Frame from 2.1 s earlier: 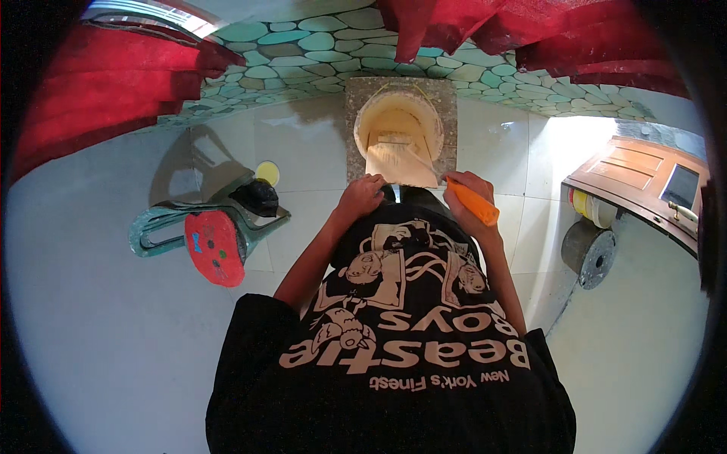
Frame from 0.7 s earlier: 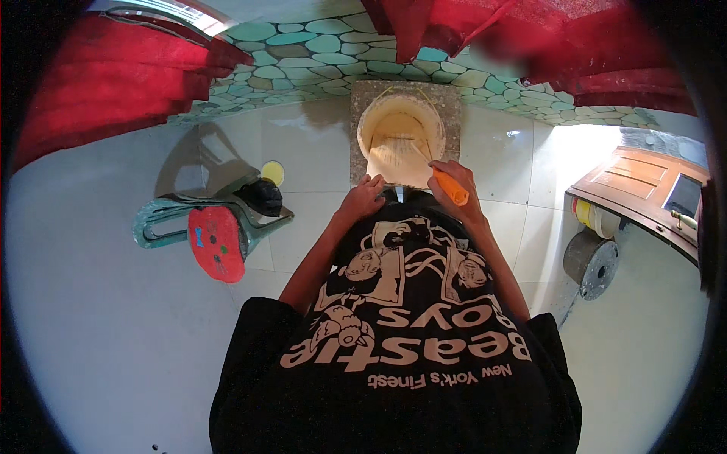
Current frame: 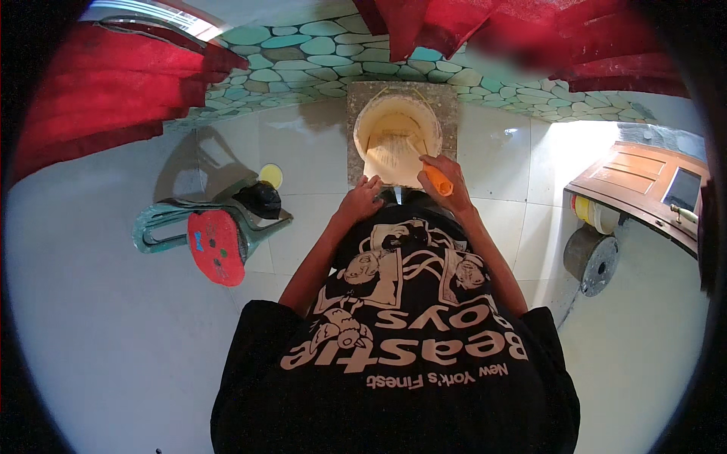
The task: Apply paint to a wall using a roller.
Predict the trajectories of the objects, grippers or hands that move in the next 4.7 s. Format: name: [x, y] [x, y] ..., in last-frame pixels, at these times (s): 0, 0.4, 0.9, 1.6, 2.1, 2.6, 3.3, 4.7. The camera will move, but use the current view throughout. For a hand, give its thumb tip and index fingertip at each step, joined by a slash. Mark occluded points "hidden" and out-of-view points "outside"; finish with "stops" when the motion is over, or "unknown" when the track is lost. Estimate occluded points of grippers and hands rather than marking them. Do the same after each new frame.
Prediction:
paint roller with orange handle: [427, 168] [435, 179] [457, 213] [448, 199] [439, 183] [441, 176] [460, 188] [468, 201]
right hand: [421, 175]/[420, 160] [430, 183]/[428, 168] [450, 222]/[449, 202] [444, 206]/[441, 190] [435, 191]/[434, 176] [438, 181]/[438, 171] [456, 196]/[455, 179] [465, 210]/[463, 194]

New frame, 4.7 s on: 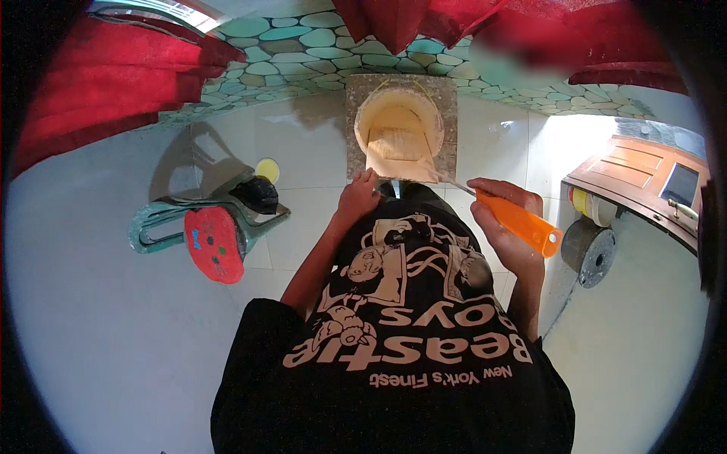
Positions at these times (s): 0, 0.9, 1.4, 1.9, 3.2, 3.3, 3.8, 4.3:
paint roller with orange handle: [480, 196] [442, 164] [483, 175] [469, 163] [464, 161] [469, 171] [478, 211] [456, 181]
right hand: [477, 206]/[475, 190] [441, 172]/[443, 159] [477, 182]/[476, 172] [469, 170]/[469, 160] [461, 166]/[461, 157] [468, 176]/[466, 165] [475, 222]/[474, 203] [450, 190]/[452, 179]

